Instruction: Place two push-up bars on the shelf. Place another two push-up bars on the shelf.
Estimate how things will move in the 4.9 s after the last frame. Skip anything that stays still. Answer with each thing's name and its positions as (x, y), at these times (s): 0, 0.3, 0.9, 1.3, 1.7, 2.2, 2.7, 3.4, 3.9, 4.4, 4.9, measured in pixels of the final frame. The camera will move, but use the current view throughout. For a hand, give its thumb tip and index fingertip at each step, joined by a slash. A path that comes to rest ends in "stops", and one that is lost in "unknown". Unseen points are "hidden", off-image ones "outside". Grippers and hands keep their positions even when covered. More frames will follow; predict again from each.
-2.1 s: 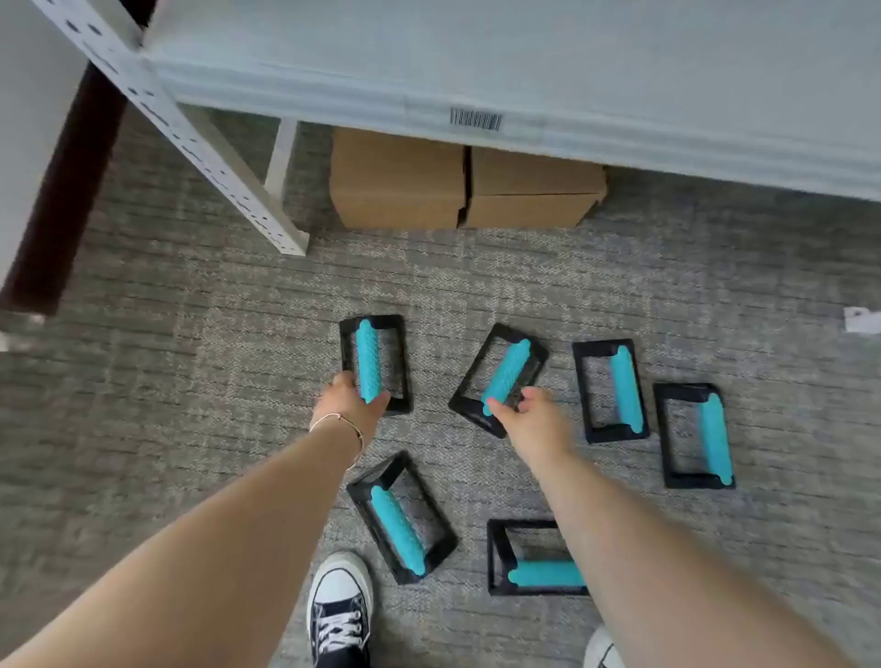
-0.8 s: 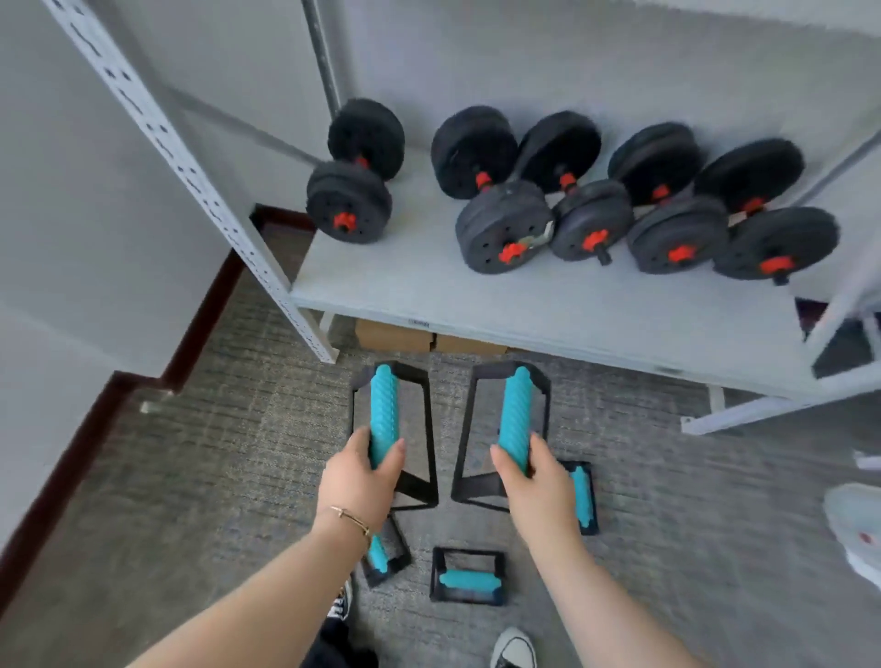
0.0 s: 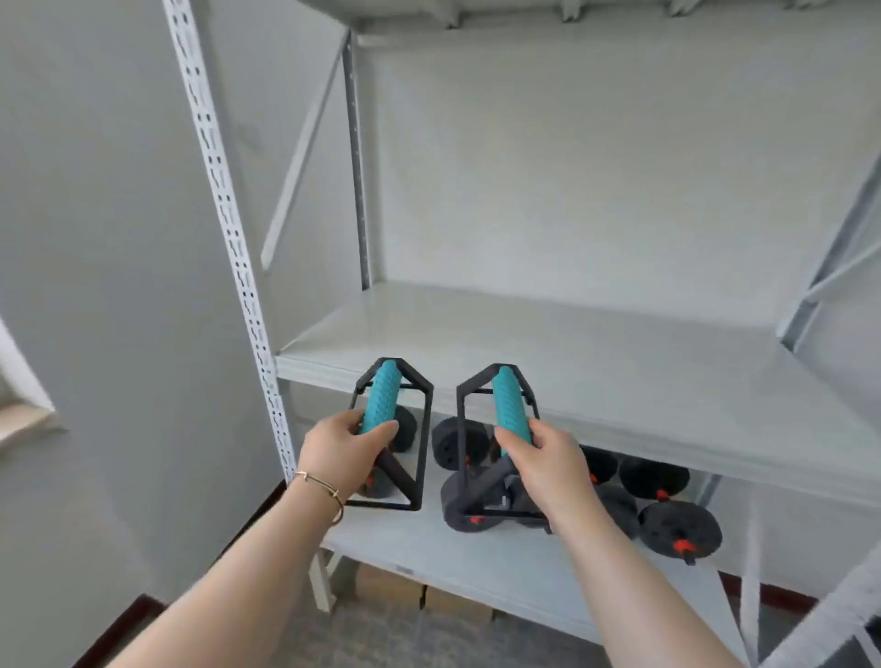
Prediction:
black push-up bar with teal grip: (387, 430) (369, 347) (361, 299) (364, 310) stops
black push-up bar with teal grip: (501, 437) (481, 362) (419, 305) (416, 315) (417, 320) stops
left hand: (396, 415)/(387, 426) (375, 338)/(370, 352) (364, 289)/(358, 300) (366, 299)/(361, 309) (367, 299)/(363, 305) (384, 327)/(382, 301) (426, 438)/(417, 399) outside outside outside outside
right hand: (498, 425)/(510, 449) (481, 356)/(493, 378) (416, 296)/(419, 303) (415, 302)/(414, 312) (416, 307)/(416, 315) (411, 324)/(438, 308) (466, 449)/(489, 414) outside outside outside outside

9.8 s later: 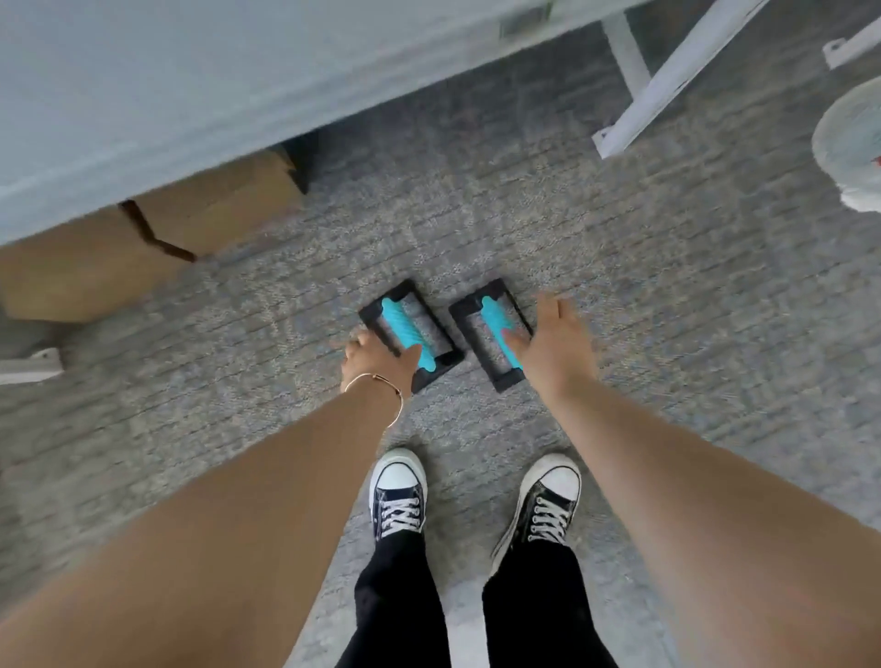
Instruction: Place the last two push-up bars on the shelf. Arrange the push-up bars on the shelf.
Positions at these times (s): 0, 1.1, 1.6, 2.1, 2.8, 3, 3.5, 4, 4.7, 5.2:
black push-up bar with teal grip: (412, 335) (468, 360) hidden hidden hidden hidden hidden hidden hidden hidden
black push-up bar with teal grip: (496, 333) (722, 365) hidden hidden hidden hidden hidden hidden hidden hidden
left hand: (419, 344)/(357, 333) (543, 318)/(471, 356) unknown
right hand: (508, 327)/(545, 292) (731, 329)/(766, 372) unknown

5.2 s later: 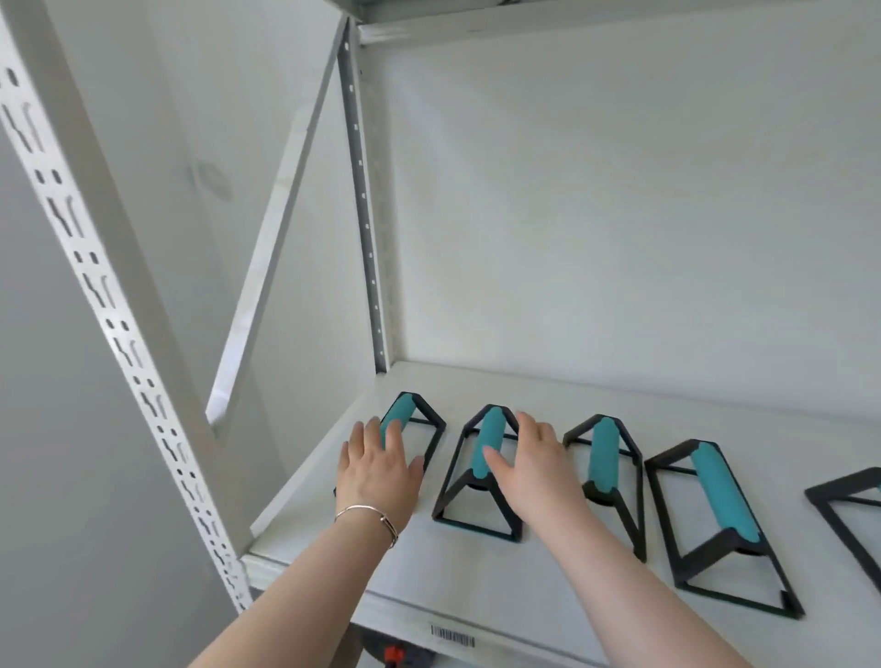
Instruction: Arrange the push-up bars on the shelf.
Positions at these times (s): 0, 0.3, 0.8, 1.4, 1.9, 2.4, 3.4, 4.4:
black push-up bar with teal grip: (403, 435) (400, 447) (402, 439) (423, 377) (434, 380) (434, 377) (434, 374) (432, 370)
black push-up bar with teal grip: (485, 468) (484, 471) (499, 436) (532, 378) (536, 391) (531, 386) stops
left hand: (417, 450)/(392, 419) (418, 419)/(395, 391) (421, 410)/(396, 402) (437, 364)/(444, 353) (454, 364)/(461, 355) (459, 359)/(461, 353) (458, 359)/(460, 353) (558, 384)/(533, 351)
right hand: (486, 442)/(519, 409) (461, 435)/(500, 416) (488, 414)/(496, 400) (517, 361)/(511, 352) (513, 372)/(513, 361) (507, 359)/(510, 355) (507, 360)/(511, 357) (643, 392)/(694, 373)

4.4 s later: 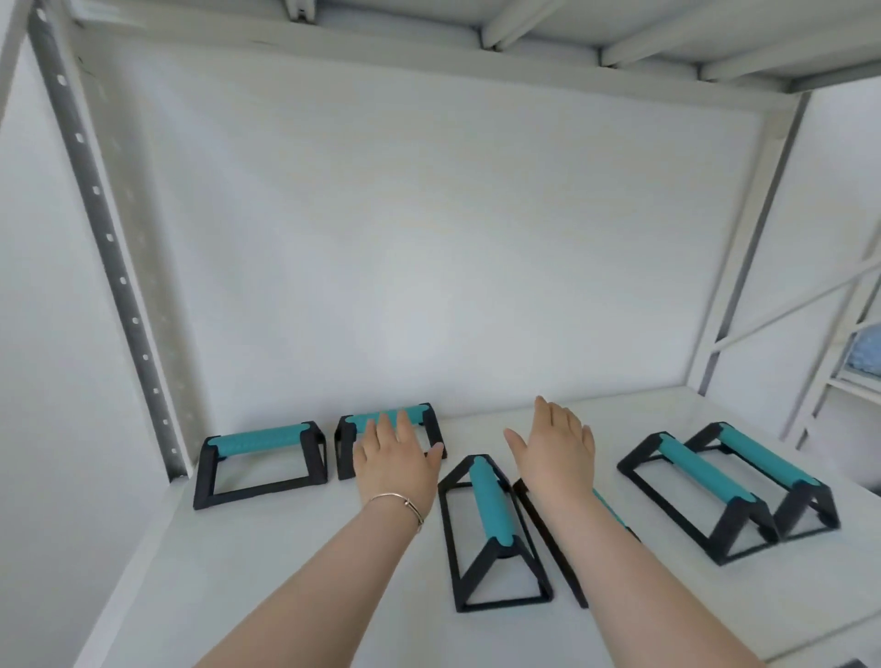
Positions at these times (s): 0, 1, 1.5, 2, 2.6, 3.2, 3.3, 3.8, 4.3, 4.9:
black push-up bar with teal grip: (493, 528) (422, 531) (261, 531) (255, 541) (256, 529) (258, 526) (259, 525) (259, 526) (261, 522) (267, 525)
black push-up bar with teal grip: (578, 537) (573, 513) (439, 491) (405, 496) stops
left hand: (435, 440)/(397, 408) (454, 488)/(431, 474) (282, 502)/(302, 477) (291, 505)/(291, 484) (297, 492)/(290, 477) (297, 490)/(292, 476) (299, 488)/(292, 476) (300, 489)/(293, 475) (299, 486)/(290, 470) (292, 454)/(278, 430)
right hand: (512, 425)/(544, 396) (536, 467)/(549, 467) (410, 476)/(402, 458) (365, 488)/(367, 466) (358, 478)/(365, 462) (356, 476)/(364, 458) (356, 476)/(364, 458) (356, 476)/(365, 457) (363, 475)/(378, 454) (357, 438)/(374, 417)

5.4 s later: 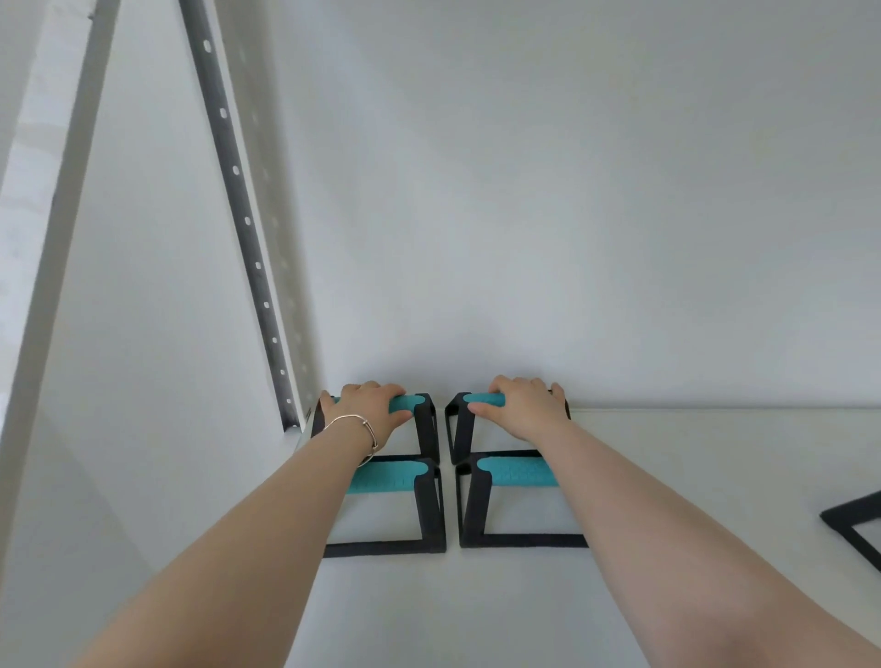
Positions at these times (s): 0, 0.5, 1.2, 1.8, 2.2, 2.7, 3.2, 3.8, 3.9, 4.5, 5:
black push-up bar with teal grip: (856, 525) (856, 525) (856, 525) (856, 525) (856, 525) (876, 581) (697, 589) (384, 648) (359, 640) (351, 623) (359, 602)
black push-up bar with teal grip: outside outside outside outside outside outside outside outside outside outside (563, 667)
left hand: (408, 407)/(401, 394) (407, 403)/(401, 395) (421, 400)/(408, 375) (647, 442)/(616, 395) outside/(868, 474) outside (809, 588)/(774, 525) outside/(457, 598) (418, 653)/(421, 586) (423, 667)/(402, 582) (426, 641)/(407, 566)
right hand: (470, 402)/(492, 397) (469, 401)/(493, 402) (479, 404)/(500, 375) (752, 444)/(779, 406) outside outside outside (599, 666)/(582, 604) (556, 653)/(546, 593) (501, 647)/(510, 583) (496, 618)/(507, 561)

